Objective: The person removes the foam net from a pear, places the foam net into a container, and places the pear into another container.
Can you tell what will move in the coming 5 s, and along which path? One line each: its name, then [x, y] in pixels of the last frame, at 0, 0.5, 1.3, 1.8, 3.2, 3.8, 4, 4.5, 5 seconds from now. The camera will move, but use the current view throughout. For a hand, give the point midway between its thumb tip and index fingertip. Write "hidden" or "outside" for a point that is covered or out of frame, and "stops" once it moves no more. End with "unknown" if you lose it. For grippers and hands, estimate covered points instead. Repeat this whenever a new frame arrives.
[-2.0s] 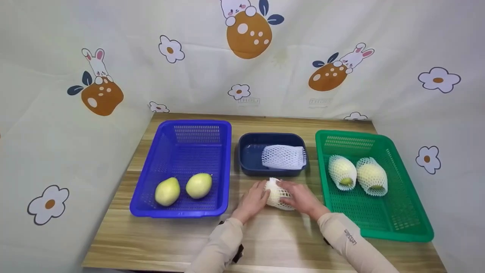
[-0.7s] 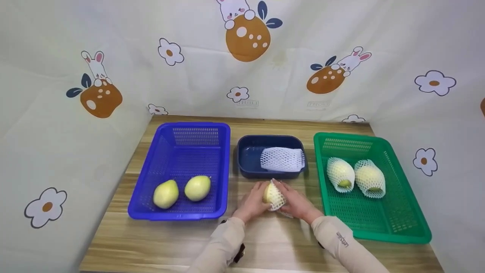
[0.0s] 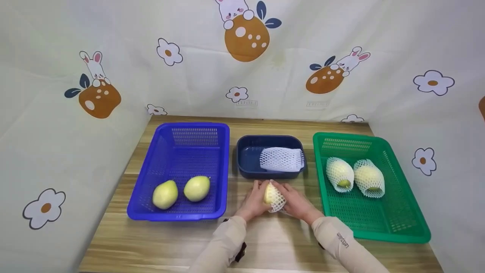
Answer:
yellow-green pear: [272, 196] [271, 197] [266, 198] [263, 194] [206, 162] [194, 162] [193, 167] [191, 174] [192, 178]
white foam net: [277, 198] [277, 198] [283, 196] [286, 184] [290, 144] [286, 138] [284, 139] [278, 153] [278, 163]
left hand: [268, 196] [269, 197] [266, 199] [262, 194] [206, 161] [193, 163] [191, 166] [189, 174] [190, 179]
right hand: [271, 195] [272, 196] [282, 191] [289, 182] [296, 144] [293, 136] [291, 136] [279, 148] [270, 162]

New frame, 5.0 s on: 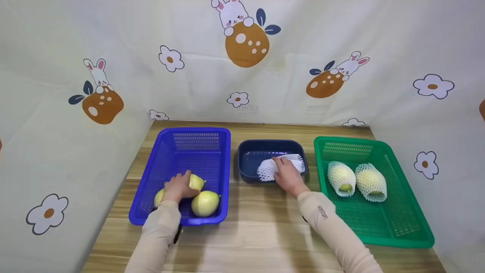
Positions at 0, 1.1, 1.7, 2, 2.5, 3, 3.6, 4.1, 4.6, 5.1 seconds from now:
white foam net: [279, 167] [277, 165] [285, 145] stops
yellow-green pear: [343, 179] [343, 179] [343, 179] [343, 179] [342, 178] [341, 179] [340, 176] [338, 175] [338, 174] [340, 169]
left hand: [191, 184] [193, 186] [210, 169] [230, 170] [234, 182] stops
right hand: [271, 167] [272, 167] [301, 150] [325, 148] [336, 162] [336, 166] [334, 171] [332, 175] [334, 174] [337, 170]

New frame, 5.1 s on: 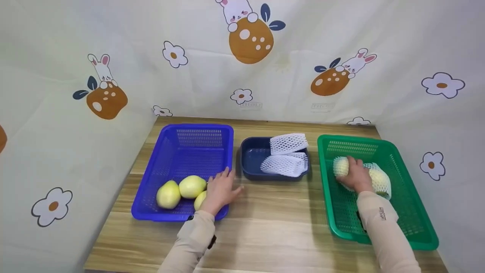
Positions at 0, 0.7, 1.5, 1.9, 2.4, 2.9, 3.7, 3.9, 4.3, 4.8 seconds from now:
yellow-green pear: [343, 168] [340, 152] [292, 162] [270, 185] [269, 194] [266, 195] stops
white foam net: [341, 167] [338, 150] [288, 160] [266, 184] [265, 193] [264, 193] [263, 195] stops
left hand: [235, 181] [235, 181] [235, 180] [235, 181] [235, 180] [235, 181] [236, 181] [237, 180] [242, 180] [255, 187]
right hand: [340, 169] [338, 152] [289, 163] [268, 187] [267, 197] stops

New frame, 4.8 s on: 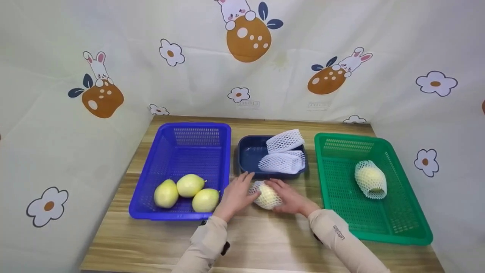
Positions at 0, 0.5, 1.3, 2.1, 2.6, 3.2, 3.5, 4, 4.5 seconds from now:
left hand: [253, 185] [255, 193] [260, 196] [261, 195] [261, 195] [262, 196] [261, 194] stops

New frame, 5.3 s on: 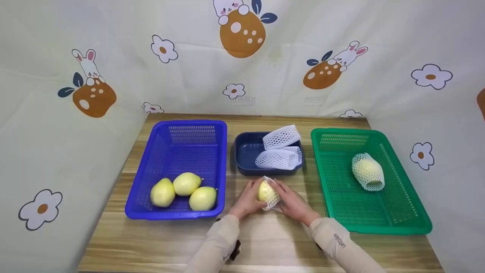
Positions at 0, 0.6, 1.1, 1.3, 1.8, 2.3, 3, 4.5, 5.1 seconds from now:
yellow-green pear: [267, 192] [265, 194] [263, 193] [262, 193] [261, 191] [250, 180] [210, 161] [206, 169] [206, 170]
white foam net: [272, 193] [273, 195] [274, 195] [278, 194] [286, 179] [289, 162] [292, 139] [286, 122] [264, 148]
left hand: [262, 192] [262, 195] [261, 195] [261, 195] [259, 191] [247, 180] [208, 161] [204, 169] [203, 170]
right hand: [270, 194] [275, 192] [277, 192] [281, 189] [293, 173] [299, 159] [304, 139] [296, 124] [270, 144]

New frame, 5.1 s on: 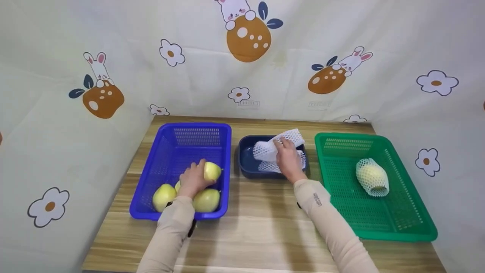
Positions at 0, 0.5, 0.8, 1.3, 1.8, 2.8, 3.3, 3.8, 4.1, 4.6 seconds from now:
yellow-green pear: [210, 172] [210, 172] [210, 172] [209, 170] [204, 168] [201, 165] stops
white foam net: [268, 151] [269, 159] [271, 161] [270, 158] [275, 159] stops
white foam net: [372, 175] [372, 175] [372, 175] [372, 175] [372, 175] [372, 175] [365, 171] stops
left hand: [208, 172] [208, 173] [208, 172] [206, 170] [207, 170] [234, 167] [234, 174] stops
right hand: [274, 147] [270, 161] [268, 167] [270, 158] [291, 144] [359, 154] [362, 166] [361, 170] [366, 174] [364, 176]

